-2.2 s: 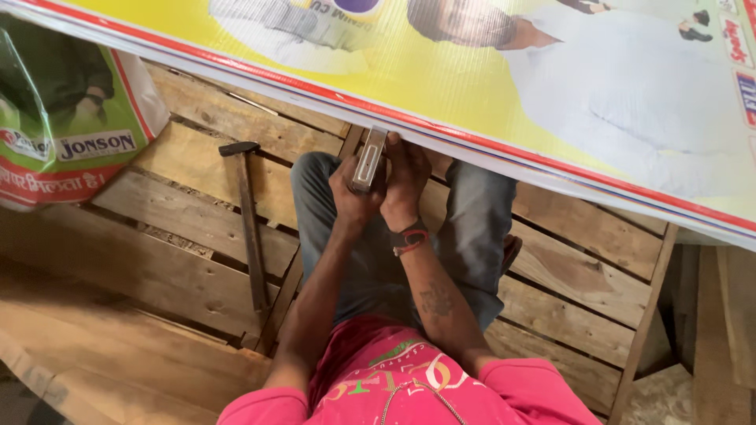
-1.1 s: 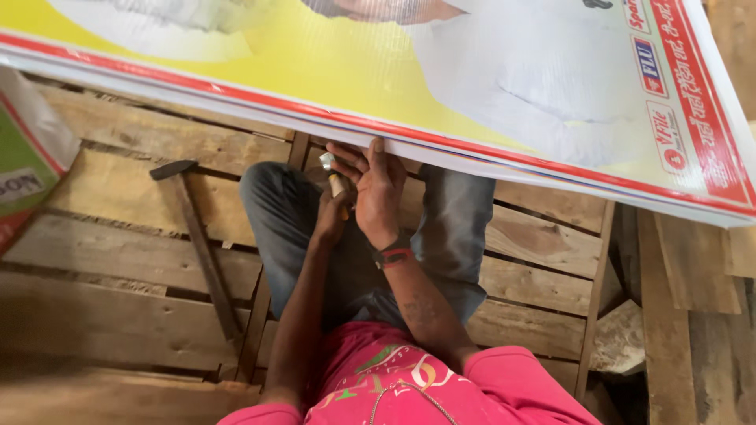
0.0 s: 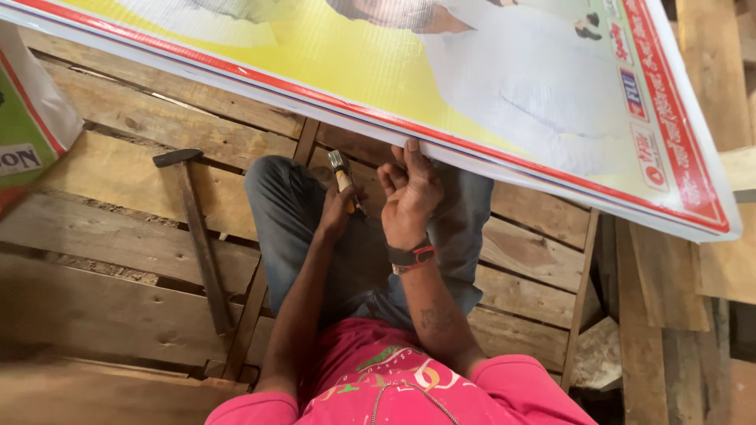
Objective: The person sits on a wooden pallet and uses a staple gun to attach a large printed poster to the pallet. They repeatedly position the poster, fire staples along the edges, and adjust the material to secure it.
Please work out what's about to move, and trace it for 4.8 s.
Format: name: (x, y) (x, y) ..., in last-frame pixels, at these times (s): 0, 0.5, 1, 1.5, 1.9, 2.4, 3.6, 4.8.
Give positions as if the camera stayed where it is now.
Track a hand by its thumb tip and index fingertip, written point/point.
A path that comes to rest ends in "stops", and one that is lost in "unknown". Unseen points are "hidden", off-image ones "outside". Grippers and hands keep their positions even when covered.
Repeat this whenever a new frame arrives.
metal staple gun: (341, 176) (342, 176) (342, 176) (331, 163) (350, 172) (347, 176) (359, 173) (316, 189)
large yellow and white poster with red border: (425, 73) (423, 76) (418, 72) (428, 71) (431, 67) (437, 76) (443, 93) (424, 79)
left hand: (360, 176)/(366, 175) (358, 176)/(363, 174) (361, 178)/(367, 181) (358, 196)/(345, 171) (366, 217)/(357, 192) (347, 228)/(342, 182) (367, 197)/(354, 173) (340, 195)/(347, 192)
right hand: (412, 147)/(411, 149) (413, 152)/(420, 151) (415, 151)/(414, 151) (396, 144)/(411, 131) (378, 139)/(384, 131) (379, 139)/(390, 128) (383, 145)/(387, 135) (324, 114)/(324, 104)

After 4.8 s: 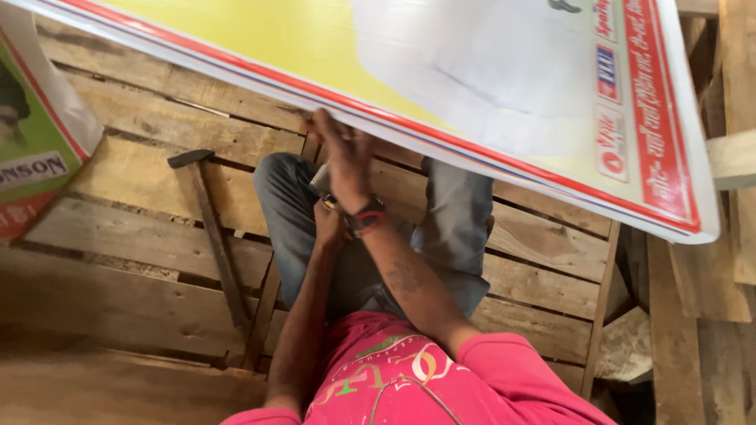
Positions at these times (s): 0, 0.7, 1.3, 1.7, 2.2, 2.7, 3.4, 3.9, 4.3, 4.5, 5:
metal staple gun: (323, 183) (345, 186) (361, 177) (359, 163) stops
large yellow and white poster with red border: (419, 65) (415, 74) (451, 95) (446, 99) (410, 85) (409, 87) (453, 115) (447, 119) (452, 116) (452, 114) (457, 110)
left hand: (346, 187)/(354, 184) (355, 197)/(358, 190) (384, 171)/(377, 172) (389, 173)/(376, 138) (419, 170)/(420, 167) (425, 162)/(420, 167) (440, 172)/(445, 172) (445, 173)/(448, 179) (450, 171)/(453, 178) (451, 171)/(454, 177) (445, 168)/(447, 167)
right hand: (319, 107)/(320, 97) (415, 157)/(407, 151) (478, 188)/(472, 182) (633, 245)/(637, 237) (672, 239)/(675, 243) (666, 243)/(685, 248) (689, 259)/(691, 258) (660, 265)/(670, 260) (648, 265)/(650, 251) (647, 257)/(654, 250) (658, 254)/(684, 240)

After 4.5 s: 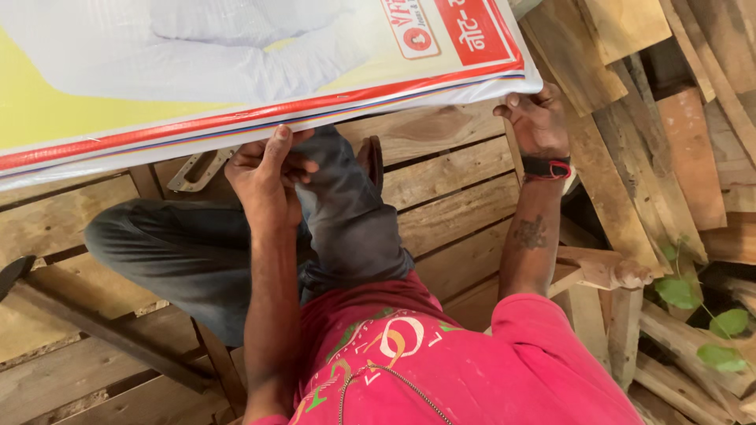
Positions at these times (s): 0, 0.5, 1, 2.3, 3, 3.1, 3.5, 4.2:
large yellow and white poster with red border: (246, 61) (245, 54) (238, 49) (229, 57) (224, 46) (226, 43) (227, 41) (234, 39)
left hand: (280, 128)/(290, 132) (273, 129)/(276, 125) (275, 128)/(272, 114) (341, 148)/(326, 145) (369, 103)/(372, 93) (371, 103)/(374, 93) (385, 107)/(388, 89) (423, 81)/(426, 71)
right hand: (514, 93)/(515, 83) (520, 85)/(534, 58) (527, 78)/(530, 77) (504, 65)/(488, 85) (469, 88)/(503, 71) (450, 93)/(480, 68) (462, 76)/(469, 66) (486, 66)/(494, 58)

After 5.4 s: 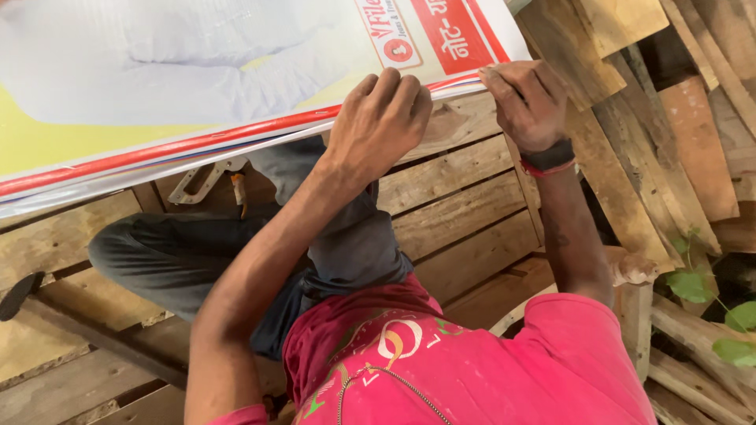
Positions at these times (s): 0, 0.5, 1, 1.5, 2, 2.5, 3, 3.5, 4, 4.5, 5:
large yellow and white poster with red border: (236, 71) (241, 81) (210, 89) (226, 86) (223, 94) (179, 85) (190, 81) (183, 73) (175, 81) (173, 73) (193, 89)
left hand: (402, 108)/(407, 95) (396, 127)/(407, 111) (346, 144)/(353, 130) (325, 155)/(335, 137) (327, 168)/(334, 149) (333, 159)/(332, 139) (202, 164)/(217, 169) (202, 158)/(223, 171) (208, 151)/(223, 166) (207, 156)/(218, 169) (237, 174)/(194, 159)
right hand: (494, 73)/(485, 73) (492, 83)/(492, 86) (493, 89)/(493, 101) (493, 90)/(500, 105) (488, 117)/(492, 108) (359, 107)/(353, 119) (370, 105)/(364, 120) (373, 102)/(369, 105) (307, 195)/(286, 182) (221, 146)/(221, 146) (227, 158)/(227, 136)

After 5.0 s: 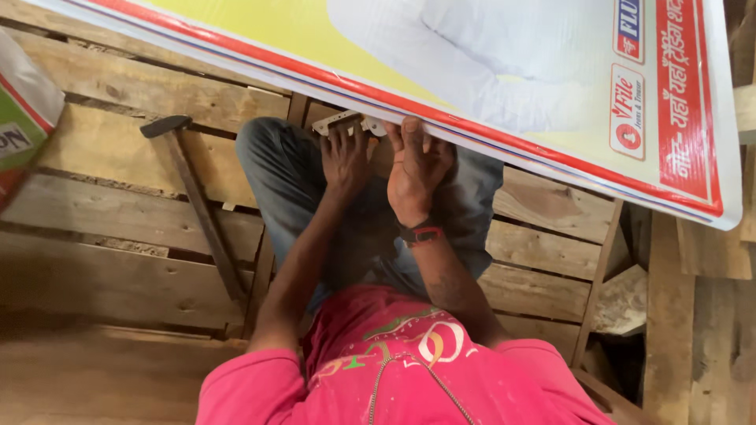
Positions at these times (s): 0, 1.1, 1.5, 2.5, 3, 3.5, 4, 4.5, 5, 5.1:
metal staple gun: (348, 124) (387, 139) (388, 133) (359, 134) (315, 152) (321, 154) stops
large yellow and white poster with red border: (437, 59) (462, 41) (472, 50) (454, 40) (437, 33) (416, 25) (412, 36) (406, 30) (422, 30) (422, 27)
left hand: (379, 138)/(360, 106) (379, 201)/(372, 140) (390, 183)/(374, 125) (372, 157)/(365, 140) (334, 182)/(337, 167) (339, 178)/(336, 168) (341, 177)/(338, 171) stops
right hand: (411, 126)/(423, 109) (423, 99)/(409, 100) (420, 100)/(403, 104) (398, 101)/(391, 95) (415, 155)/(401, 129) (525, 120)/(510, 123) (510, 132)/(499, 116) (484, 111)/(467, 103) (464, 96)/(455, 100) (462, 89)/(457, 93)

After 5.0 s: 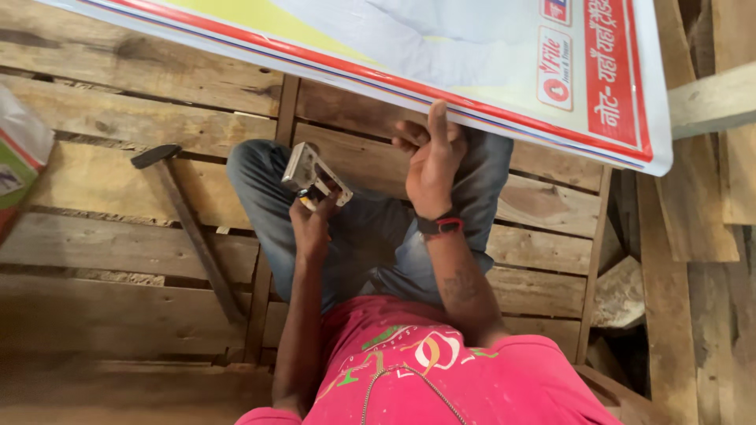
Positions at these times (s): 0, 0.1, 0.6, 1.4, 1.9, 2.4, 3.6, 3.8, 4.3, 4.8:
metal staple gun: (314, 175) (315, 175) (344, 162) (361, 148) (341, 143) (329, 170) (386, 164) (387, 159) (376, 161) (348, 158)
large yellow and white poster with red border: (396, 50) (395, 47) (392, 59) (394, 56) (380, 42) (352, 42) (387, 61) (387, 63) (379, 65) (378, 52)
left hand: (333, 193)/(332, 183) (334, 194)/(333, 187) (354, 203)/(348, 174) (373, 166)/(360, 155) (355, 163)/(348, 151) (351, 186)/(351, 181) (377, 213)/(376, 161) (375, 206)/(376, 155) (384, 182)/(374, 166) (365, 175)/(357, 171)
right hand: (440, 108)/(433, 111) (438, 102)/(434, 105) (400, 124)/(392, 118) (387, 119)/(376, 117) (373, 112)/(371, 103) (337, 94)/(333, 84) (419, 127)/(394, 128) (418, 130)/(393, 133) (408, 131)/(393, 143) (401, 127)/(388, 118)

